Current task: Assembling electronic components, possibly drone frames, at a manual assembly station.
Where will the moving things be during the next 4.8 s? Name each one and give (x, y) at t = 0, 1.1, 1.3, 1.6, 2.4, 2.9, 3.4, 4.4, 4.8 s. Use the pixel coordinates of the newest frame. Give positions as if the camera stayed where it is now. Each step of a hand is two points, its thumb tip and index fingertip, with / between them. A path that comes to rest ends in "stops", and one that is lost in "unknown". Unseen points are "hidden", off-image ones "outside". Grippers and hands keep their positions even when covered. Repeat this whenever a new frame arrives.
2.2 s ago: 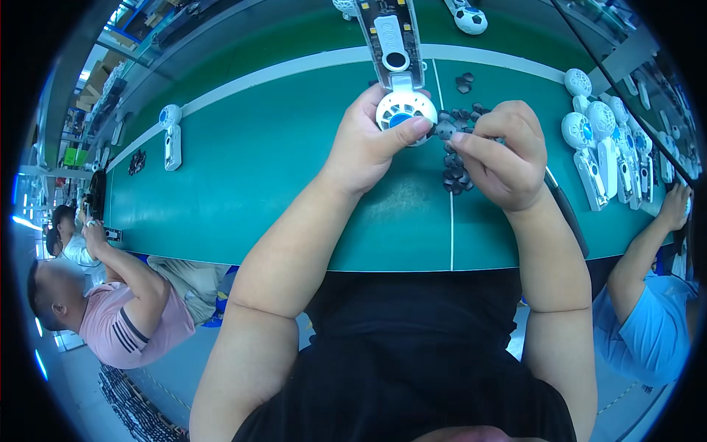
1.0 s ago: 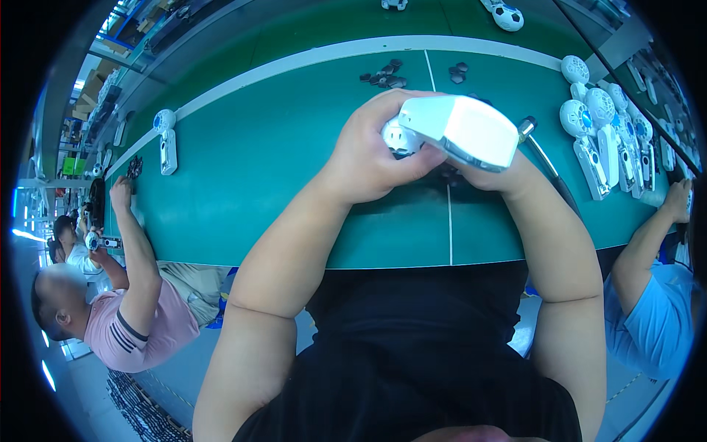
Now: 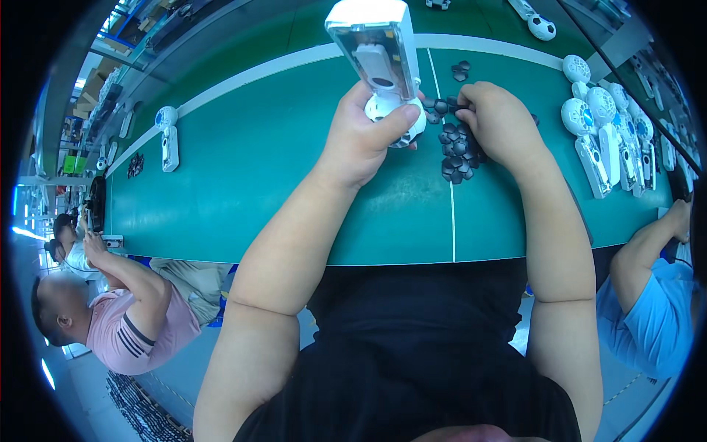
white handheld fan with soccer-ball head: (387, 83) (391, 76) (393, 76) (393, 73) (466, 105) (455, 96) (455, 99) (467, 115) (439, 97)
small black pentagon cap: hidden hidden (444, 111) (435, 106) (436, 126) (441, 124) (439, 124) hidden hidden
left hand: (419, 108)/(411, 84) (412, 96)/(409, 76) (412, 95)/(411, 77) (413, 95)/(412, 76) (449, 146)/(436, 104) (460, 152)/(443, 114) (454, 145)/(440, 110) (458, 164)/(446, 115) (404, 82)/(435, 99)
right hand: (463, 113)/(467, 99) (451, 118)/(450, 108) (448, 116)/(449, 105) (449, 115)/(449, 111) (442, 135)/(442, 126) (451, 125)/(456, 122) (450, 118)/(445, 111) (426, 150)/(414, 74) (492, 67)/(460, 48)

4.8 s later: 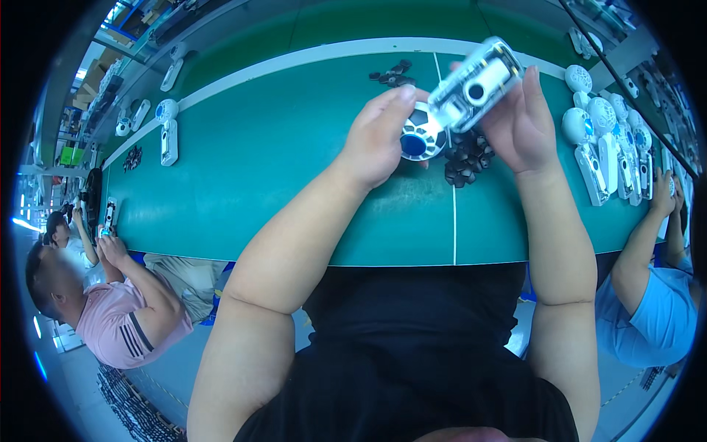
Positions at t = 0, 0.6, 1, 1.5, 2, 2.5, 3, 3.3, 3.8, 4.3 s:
white handheld fan with soccer-ball head: (453, 108) outside (535, 22) stops
white handheld fan with soccer-ball head: (585, 156) (585, 156) (580, 147) (341, 107) (285, 129) (280, 165) (255, 170) (247, 171) (213, 203) (174, 226)
small black pentagon cap: hidden hidden hidden hidden hidden hidden (378, 102) (369, 118) (339, 118) (315, 128)
left hand: (411, 88)/(439, 106) (395, 82)/(396, 70) (411, 98)/(412, 87) (381, 115)/(406, 90) (377, 96)/(391, 81) (353, 92)/(390, 100) (305, 85)/(355, 107) (298, 88)/(346, 106) (288, 108)/(336, 115) (271, 122)/(322, 119)
right hand: (498, 78)/(467, 57) (513, 13)/(525, 1) (559, 134)/(570, 107) (398, 46)/(406, 9) (403, 90)/(404, 81) (413, 114)/(434, 110) (374, 115)/(393, 109) (374, 129)/(374, 130) (334, 129)/(344, 110) (295, 137)/(301, 81)

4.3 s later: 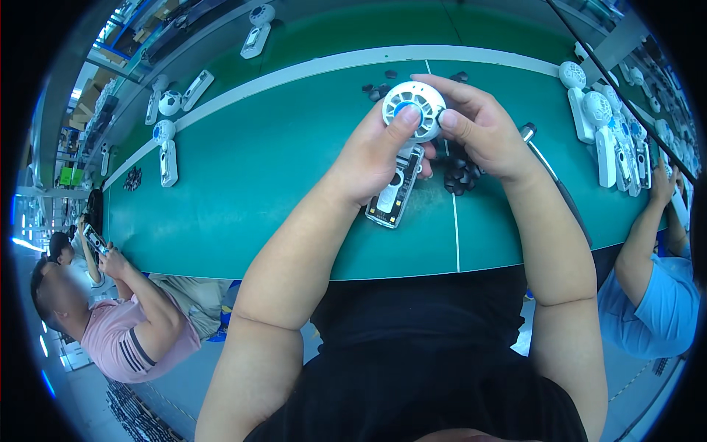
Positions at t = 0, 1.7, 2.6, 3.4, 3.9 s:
white handheld fan with soccer-ball head: (405, 151) (342, 157) (344, 180) (419, 213) (336, 88)
small black pentagon cap: hidden (400, 117) (411, 156) (441, 231) (356, 119)
left hand: (418, 103)/(430, 114) (394, 128)/(381, 91) (404, 188)/(394, 125) (428, 227)/(437, 155) (339, 80)/(358, 71)
right hand: (439, 117)/(413, 80) (411, 125)/(418, 119) (403, 165)/(372, 103) (413, 143)/(410, 129) (420, 101)/(436, 101)

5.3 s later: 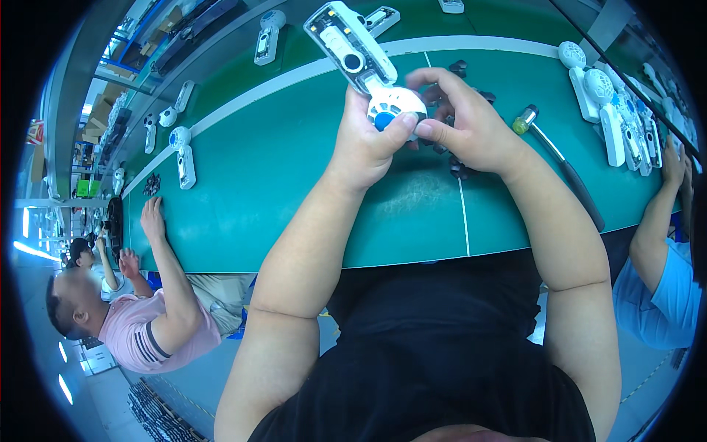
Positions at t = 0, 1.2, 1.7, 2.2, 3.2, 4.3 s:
white handheld fan with soccer-ball head: (371, 80) (384, 88) (358, 74) (382, 66) (442, 96) (403, 74)
small black pentagon cap: (421, 119) (429, 134) (397, 101) hidden hidden hidden
small black pentagon cap: hidden hidden hidden (439, 93) (444, 126) hidden
left hand: (415, 113)/(387, 76) (403, 100)/(397, 78) (363, 71)/(374, 68) (419, 97)/(400, 73) (449, 144)/(444, 99) (422, 86)/(415, 78)
right hand: (414, 124)/(410, 91) (418, 139)/(398, 93) (436, 139)/(436, 126) (445, 103)/(446, 99) (439, 129)/(420, 104) (455, 154)/(457, 144)

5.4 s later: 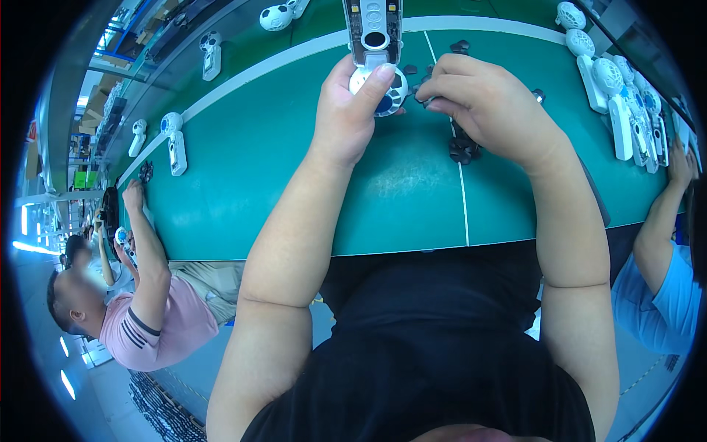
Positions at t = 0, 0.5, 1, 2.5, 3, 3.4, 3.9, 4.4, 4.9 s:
white handheld fan with soccer-ball head: hidden (391, 50) (394, 51) (453, 117) (456, 99) (387, 64) (402, 124) (405, 88) outside
small black pentagon cap: (423, 99) (428, 100) (427, 97) (446, 120) (441, 112) hidden hidden hidden hidden
right hand: (437, 103)/(433, 96) (442, 104)/(439, 99) (443, 101)/(438, 93) (446, 114)/(462, 101) (450, 93)/(450, 69) (443, 102)/(417, 50) (455, 131)/(441, 68) (487, 75)/(477, 47) (475, 19)/outside

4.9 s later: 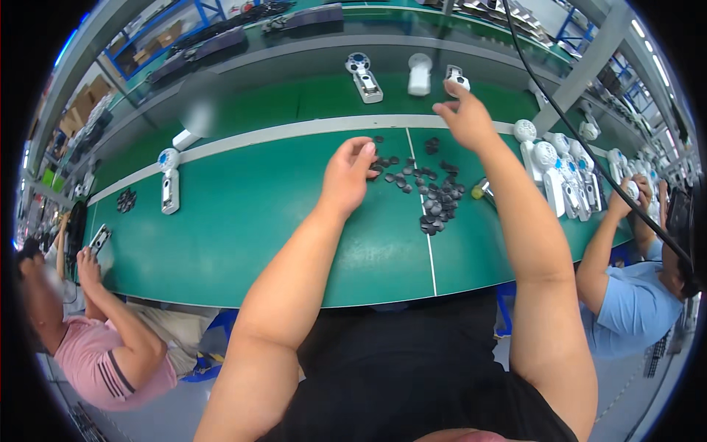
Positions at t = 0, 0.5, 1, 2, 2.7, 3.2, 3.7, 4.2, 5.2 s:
white handheld fan with soccer-ball head: (551, 178) (542, 175) (392, 170) (386, 170) (388, 177) (394, 181) (399, 187) (406, 185) (394, 185)
left hand: (369, 142)/(374, 142) (385, 152)/(384, 153) (386, 161)/(407, 173) (377, 142)/(386, 155) (392, 151)/(390, 152) (394, 150)/(399, 163) (398, 153)/(405, 173) (390, 151)/(402, 169) (406, 177)/(387, 151)
right hand: (441, 107)/(449, 85) (535, 156)/(543, 139) (417, 146)/(413, 127) (416, 167)/(425, 168) (428, 171)/(432, 170) (417, 171)/(419, 161) (409, 169)/(404, 150) (406, 167)/(394, 149) (433, 169)/(440, 169)

